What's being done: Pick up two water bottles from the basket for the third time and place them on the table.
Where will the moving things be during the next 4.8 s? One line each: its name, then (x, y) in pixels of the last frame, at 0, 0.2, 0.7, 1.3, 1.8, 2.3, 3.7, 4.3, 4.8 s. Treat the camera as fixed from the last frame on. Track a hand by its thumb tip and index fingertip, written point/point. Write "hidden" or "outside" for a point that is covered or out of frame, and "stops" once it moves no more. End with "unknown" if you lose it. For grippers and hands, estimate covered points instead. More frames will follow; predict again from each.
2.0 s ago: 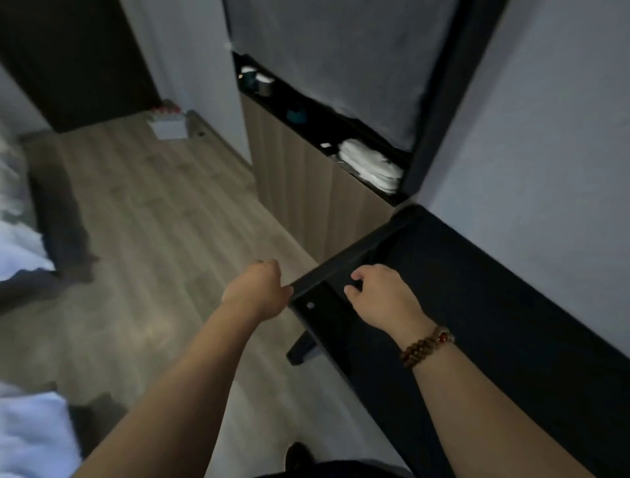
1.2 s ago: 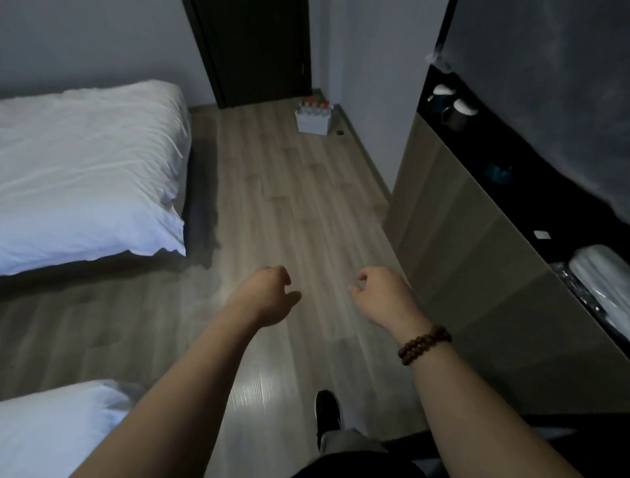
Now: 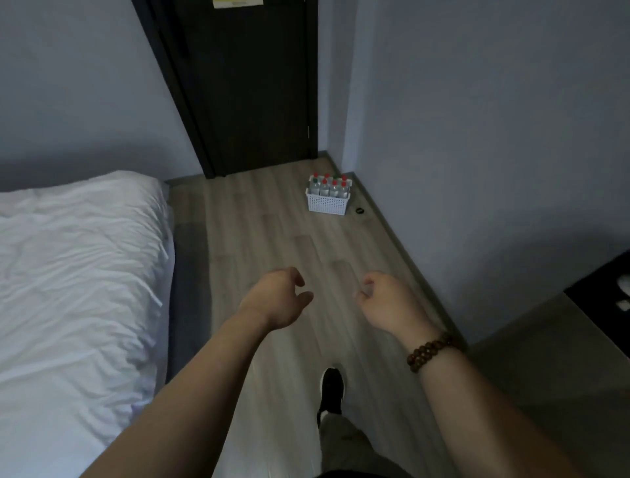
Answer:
green-capped water bottle: hidden hidden (315, 188) (315, 188) (315, 188) (315, 188) (316, 167) (319, 105) (329, 52)
red-capped water bottle: hidden hidden (325, 189) (325, 189) (325, 189) (325, 189) (325, 167) (334, 102) (345, 45)
left hand: (311, 292)/(299, 282) (305, 222)/(295, 218) (298, 141)/(293, 143) (300, 111)/(297, 113) (310, 124)/(308, 126) (311, 156)/(311, 157) (316, 163)/(316, 162) (320, 98)/(319, 99) (333, 39)/(333, 40)
right hand: (356, 290)/(362, 278) (345, 218)/(349, 214) (327, 140)/(330, 141) (324, 109)/(325, 112) (328, 126)/(332, 128) (324, 158)/(327, 158) (324, 162)/(328, 163) (333, 94)/(339, 94) (348, 30)/(353, 30)

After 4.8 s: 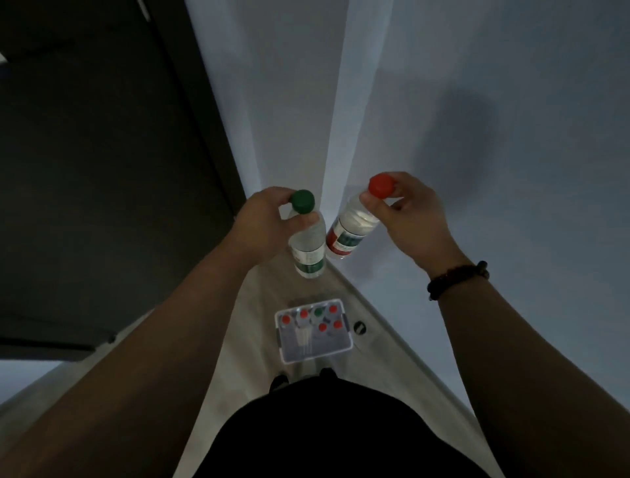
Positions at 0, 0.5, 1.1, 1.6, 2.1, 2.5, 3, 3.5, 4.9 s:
green-capped water bottle: (308, 241) (345, 107) (419, 98) (529, 300) hidden hidden hidden hidden hidden
red-capped water bottle: (354, 221) (429, 116) (508, 126) outside hidden hidden hidden hidden hidden
left hand: (316, 213)/(306, 196) (361, 3)/(363, 6) outside/(457, 8) outside/(623, 251) unknown
right hand: (363, 193)/(371, 181) outside/(454, 3) outside/(531, 33) outside unknown

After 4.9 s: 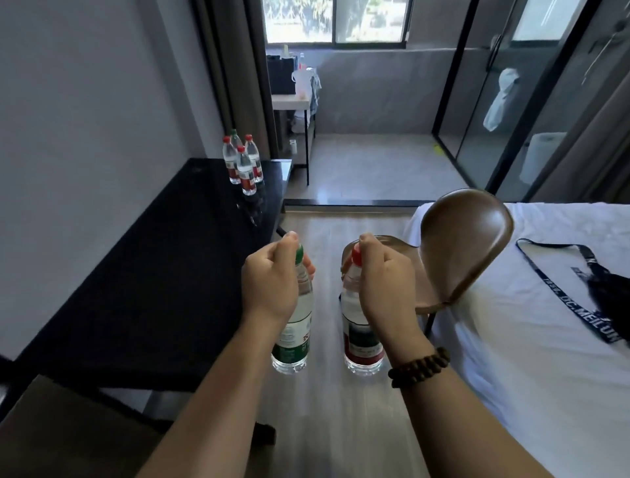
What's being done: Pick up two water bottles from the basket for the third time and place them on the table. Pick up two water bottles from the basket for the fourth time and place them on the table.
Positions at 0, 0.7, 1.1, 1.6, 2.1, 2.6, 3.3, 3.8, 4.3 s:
green-capped water bottle: (296, 317) (271, 151) (225, 154) (200, 145) (207, 143) (217, 149) (220, 151) (212, 146) hidden
red-capped water bottle: (359, 317) (304, 158) (258, 145) (214, 134) (222, 144) (227, 147) (228, 144) (225, 138) hidden
left hand: (292, 236)/(307, 268) (248, 118)/(257, 153) (215, 141)/(213, 147) (202, 140)/(189, 142) (204, 150)/(196, 150) (214, 157)/(206, 157) (222, 159)/(206, 161) (202, 177)/(178, 181) (208, 296)/(182, 325)
right hand: (367, 234)/(343, 270) (271, 146)/(284, 157) (235, 142)/(242, 144) (203, 134)/(210, 139) (214, 155)/(216, 153) (222, 158)/(219, 157) (226, 155)/(213, 154) (211, 167)/(182, 164) (206, 268)/(175, 280)

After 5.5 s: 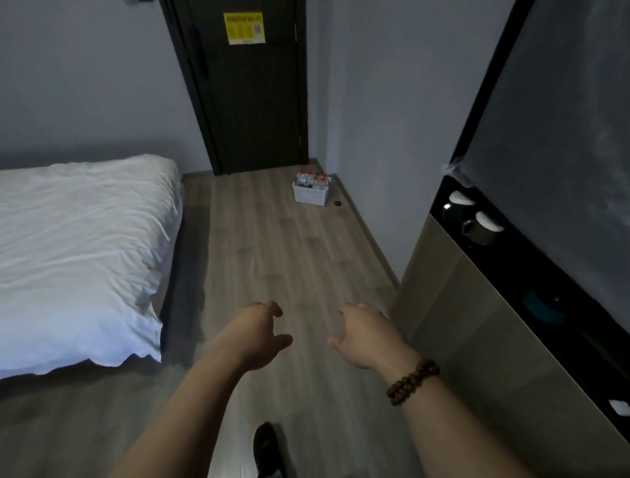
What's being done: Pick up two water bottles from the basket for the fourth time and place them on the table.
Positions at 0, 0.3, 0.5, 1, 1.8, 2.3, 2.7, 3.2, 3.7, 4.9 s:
red-capped water bottle: hidden hidden hidden (316, 186) (316, 186) (316, 186) (316, 186) (316, 186) (316, 186) (319, 101)
red-capped water bottle: hidden hidden hidden (324, 187) (324, 187) (324, 187) (324, 187) (324, 187) (322, 187) (329, 101)
left hand: (291, 335)/(279, 308) (260, 237)/(253, 223) (256, 199)/(252, 190) (277, 149)/(273, 145) (292, 111)/(291, 111) (305, 119)/(304, 120) (310, 140)/(309, 141) (313, 177)/(316, 174) (317, 184)/(318, 183) (318, 99)/(322, 97)
right hand: (329, 334)/(340, 317) (286, 243)/(299, 236) (278, 208)/(292, 202) (293, 151)/(300, 153) (309, 108)/(310, 107) (321, 118)/(322, 121) (321, 142)/(326, 144) (320, 176)/(323, 175) (320, 184)/(322, 183) (329, 96)/(332, 96)

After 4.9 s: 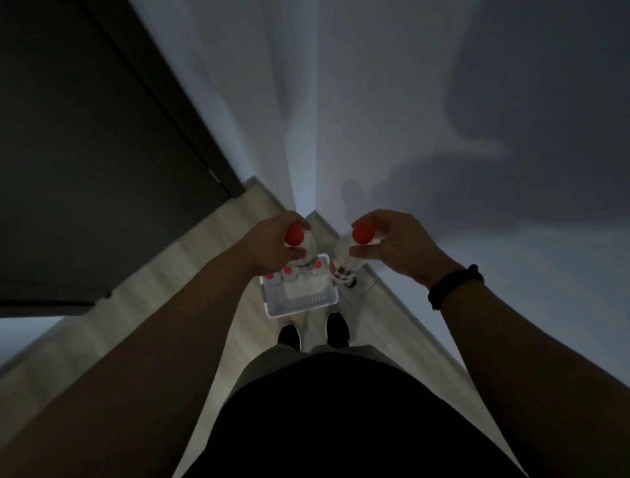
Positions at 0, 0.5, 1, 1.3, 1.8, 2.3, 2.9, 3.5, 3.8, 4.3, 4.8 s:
red-capped water bottle: (300, 248) (355, 198) outside hidden hidden hidden hidden hidden hidden hidden hidden
red-capped water bottle: (349, 254) (429, 247) outside hidden hidden hidden hidden hidden hidden hidden hidden
left hand: (302, 256)/(306, 230) (391, 180)/(408, 156) unknown
right hand: (351, 255)/(354, 232) (457, 230)/(471, 197) unknown

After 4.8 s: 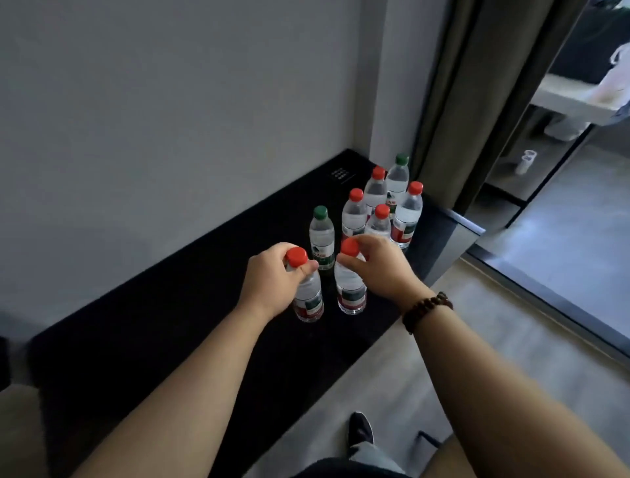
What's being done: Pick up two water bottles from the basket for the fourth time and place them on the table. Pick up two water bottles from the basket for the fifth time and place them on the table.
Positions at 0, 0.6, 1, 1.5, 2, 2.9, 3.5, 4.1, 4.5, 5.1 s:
red-capped water bottle: (306, 289) (319, 278) (316, 281) (316, 286) (316, 286) hidden hidden hidden hidden hidden
red-capped water bottle: (350, 280) (355, 246) (353, 245) (347, 235) hidden hidden hidden hidden hidden hidden
left hand: (317, 263)/(306, 258) (330, 249)/(323, 243) (327, 256)/(319, 248) (255, 275)/(239, 253) outside unknown
right hand: (337, 256)/(344, 252) (347, 238)/(347, 232) (348, 238)/(341, 220) (273, 248)/(266, 225) outside/(28, 459) unknown

